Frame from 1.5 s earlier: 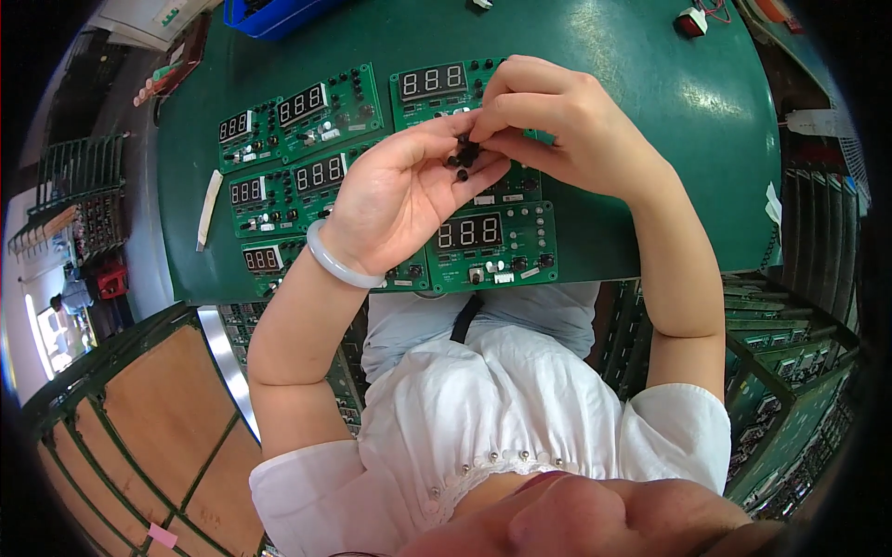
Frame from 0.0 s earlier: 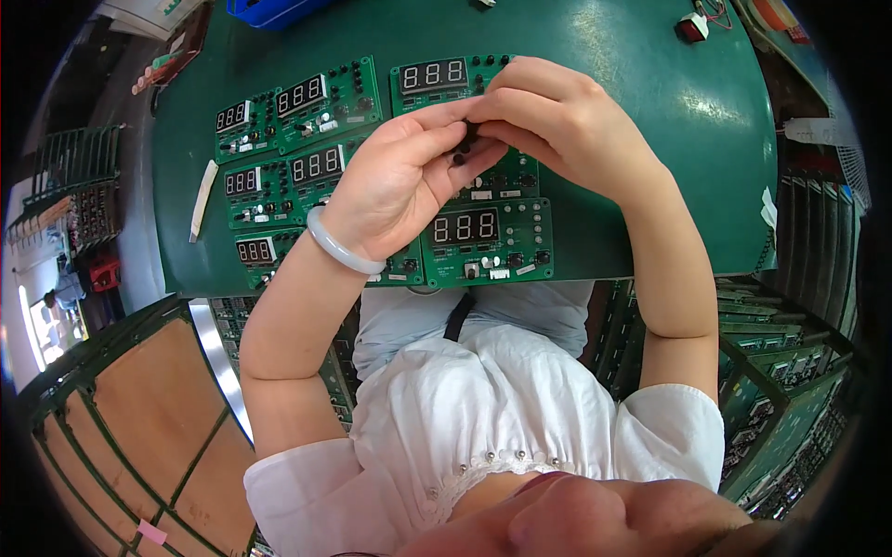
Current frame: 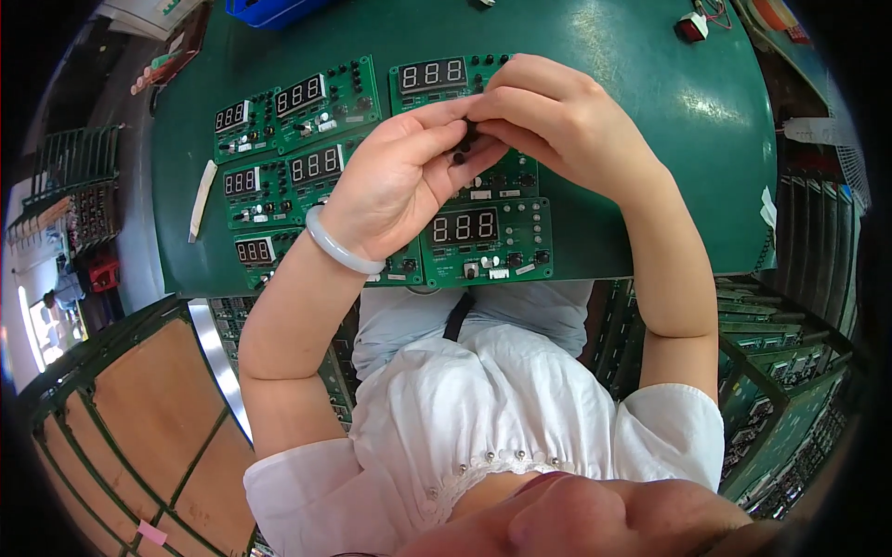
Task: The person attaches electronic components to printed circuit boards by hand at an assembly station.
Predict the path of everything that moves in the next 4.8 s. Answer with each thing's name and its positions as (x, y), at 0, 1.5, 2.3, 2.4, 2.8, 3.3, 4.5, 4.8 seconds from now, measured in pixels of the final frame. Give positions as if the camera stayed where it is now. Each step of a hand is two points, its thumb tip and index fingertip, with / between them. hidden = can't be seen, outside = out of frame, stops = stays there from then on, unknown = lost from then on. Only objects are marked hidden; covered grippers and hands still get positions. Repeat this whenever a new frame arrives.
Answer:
left hand: (455, 117)/(496, 103) (459, 155)/(484, 136) (454, 156)/(492, 131) (459, 156)/(498, 130) (460, 157)/(507, 131) (457, 159)/(498, 131) (442, 105)/(481, 105) (424, 93)/(500, 101)
right hand: (492, 133)/(489, 118) (509, 125)/(505, 117) (530, 118)/(527, 106) (530, 118)/(528, 103) (533, 122)/(535, 99) (544, 119)/(546, 92) (525, 109)/(525, 88) (521, 116)/(519, 97)

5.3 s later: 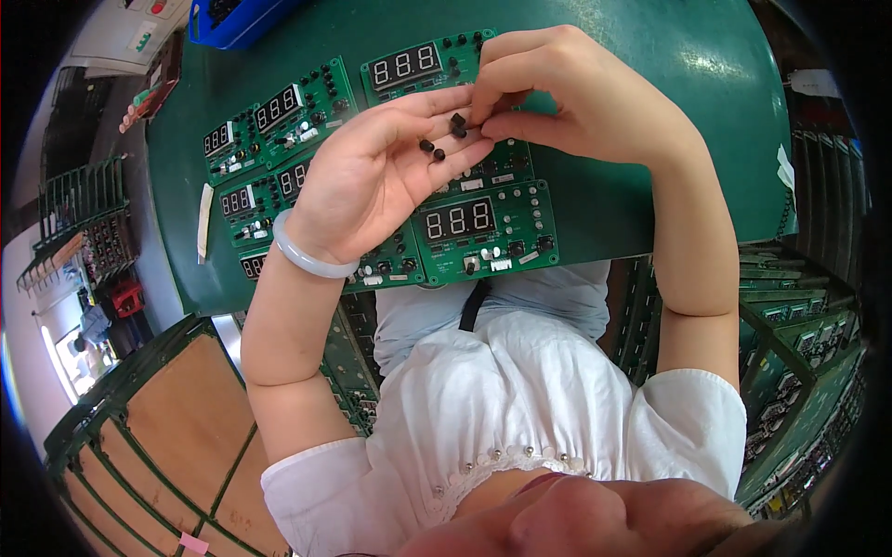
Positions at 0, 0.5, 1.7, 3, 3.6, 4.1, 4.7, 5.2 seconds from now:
left hand: (416, 112)/(480, 95) (439, 112)/(482, 89) (452, 84)/(493, 79) (450, 146)/(449, 133) (471, 139)/(475, 128) (450, 130)/(462, 115) (466, 138)/(472, 127) (457, 136)/(474, 125)
right hand: (497, 131)/(488, 116) (491, 110)/(481, 92) (478, 107)/(474, 90) (534, 110)/(531, 103) (524, 129)/(518, 121) (524, 143)/(509, 136) (535, 118)/(520, 103) (533, 121)/(525, 105)

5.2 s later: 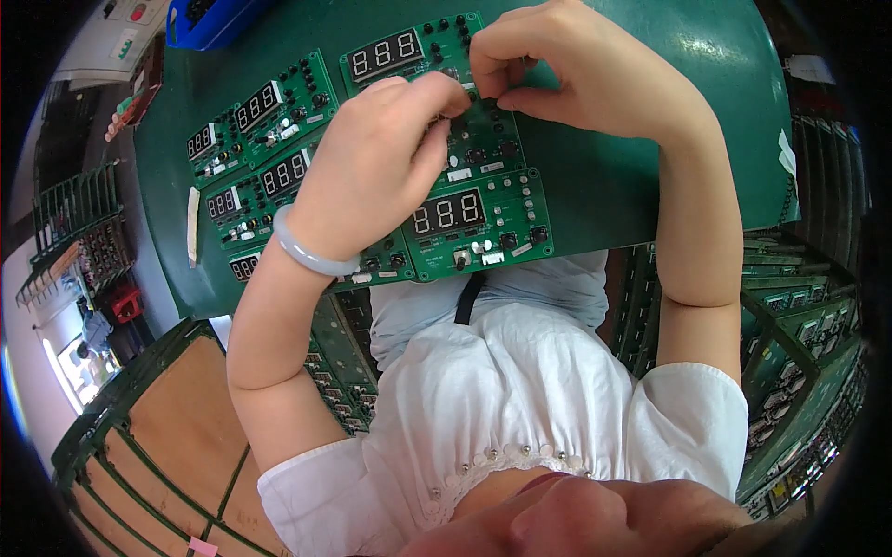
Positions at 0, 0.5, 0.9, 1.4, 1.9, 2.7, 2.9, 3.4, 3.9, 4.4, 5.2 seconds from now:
left hand: (439, 125)/(457, 113) (414, 115)/(435, 81) (431, 144)/(464, 130) (439, 142)/(473, 119) (433, 168)/(462, 141) (431, 172)/(447, 149) (438, 188)/(449, 166) (427, 185)/(444, 159) (414, 149)/(461, 102) (422, 166)/(465, 127) outside
right hand: (519, 106)/(509, 90) (517, 97)/(510, 80) (522, 103)/(512, 86) (522, 101)/(511, 84) (502, 101)/(519, 85) (508, 113)/(531, 97) (507, 123)/(536, 107) (495, 103)/(532, 93) (474, 92)/(517, 78) (497, 122)/(526, 85) (475, 64)/(516, 47)

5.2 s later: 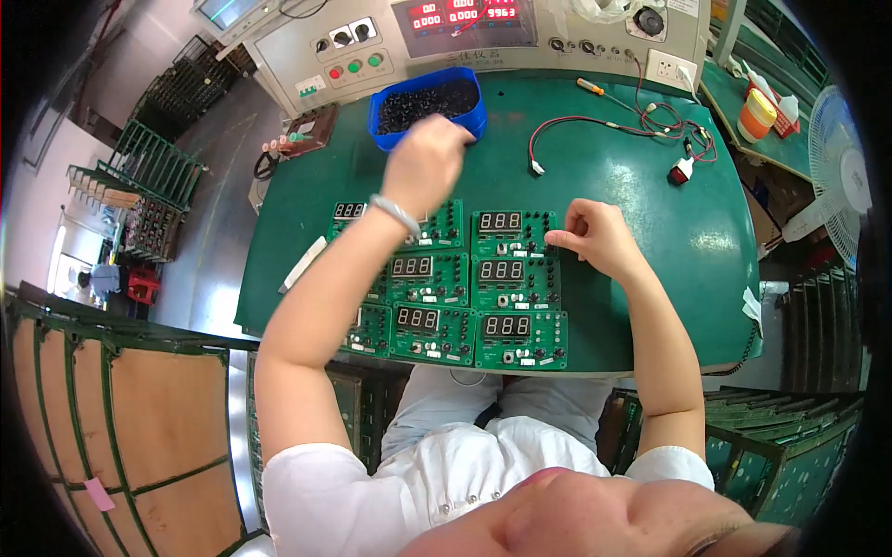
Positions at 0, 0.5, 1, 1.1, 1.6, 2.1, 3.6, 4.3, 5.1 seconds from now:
handful of small black caps: hidden hidden hidden hidden hidden hidden (464, 198) (496, 291) (493, 313)
left hand: (456, 150)/(462, 142) (413, 121)/(415, 115) (407, 127)/(412, 118) (409, 126)/(413, 118) (415, 115)/(419, 105) (410, 111)/(406, 107) (449, 200)/(454, 187) (478, 297)/(484, 276) (485, 318)/(485, 297)
right hand: (544, 245)/(570, 240) (538, 256)/(552, 240) (532, 253)/(544, 238) (534, 251)/(546, 236) (541, 245)/(550, 228) (544, 244)/(551, 228) (548, 223)/(546, 214) (512, 290)/(505, 280) (559, 321)/(550, 311)

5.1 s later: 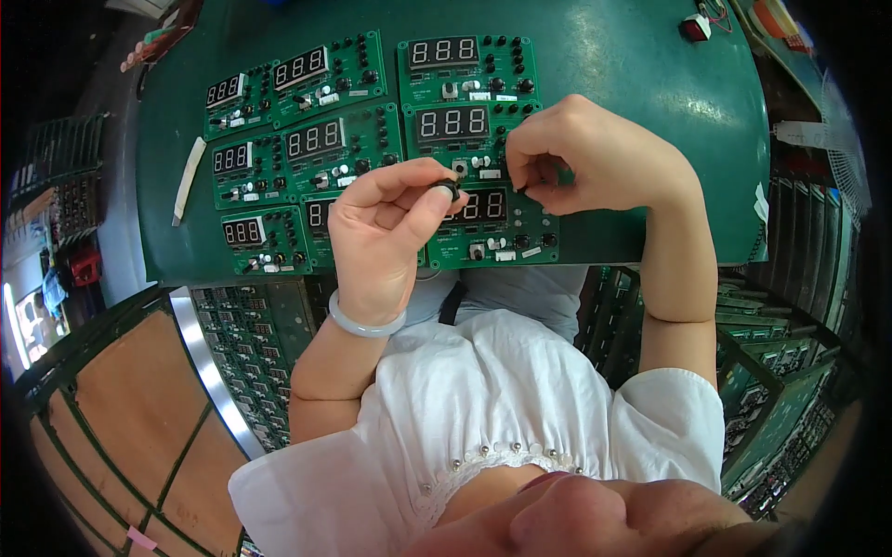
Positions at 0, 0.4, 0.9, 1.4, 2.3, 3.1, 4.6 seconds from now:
handful of small black caps: (449, 189) (462, 198) (463, 195) (469, 193) (480, 185) (486, 182) (480, 158)
left hand: (437, 199)/(434, 165) (455, 209)/(449, 178) (456, 207)/(449, 177) (455, 204)/(454, 171) (469, 197)/(465, 164) (477, 195)/(479, 169) (471, 172)/(461, 147)
right hand: (545, 190)/(533, 177) (539, 194)/(530, 184) (551, 190)/(545, 173) (532, 189)/(531, 173) (559, 182)/(555, 170) (553, 186)/(545, 177) (505, 160)/(507, 138)

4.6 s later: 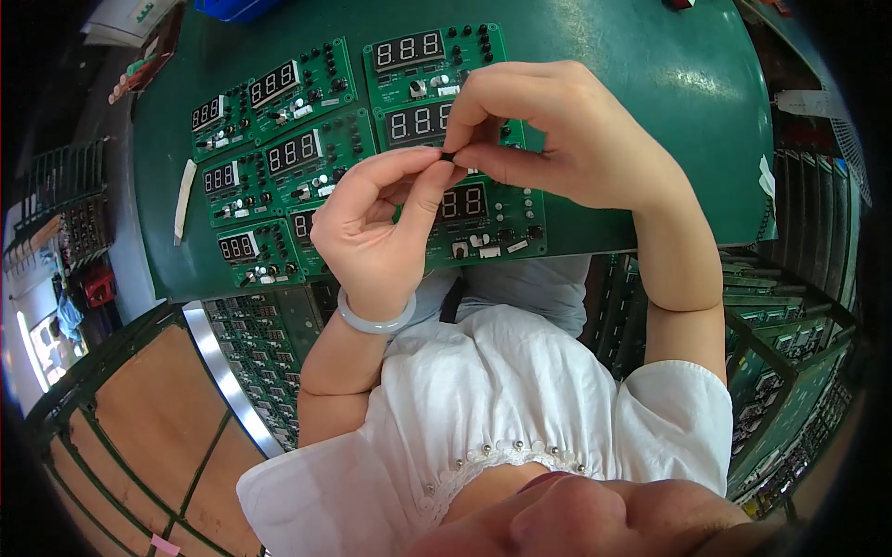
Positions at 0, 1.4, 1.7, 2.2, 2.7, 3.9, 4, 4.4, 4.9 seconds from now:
left hand: (442, 172)/(428, 148) (477, 223)/(491, 207) (468, 221)/(489, 199) (486, 224)/(501, 200) (491, 249)/(508, 232) (485, 263)/(504, 223) stops
right hand: (472, 157)/(470, 134) (541, 200)/(534, 193) (539, 197)/(534, 189) (531, 193)/(526, 172) (528, 16)/(530, 7) (552, 224)/(556, 215) (551, 222)/(555, 213) (542, 220)/(550, 213) (536, 220)/(551, 224)

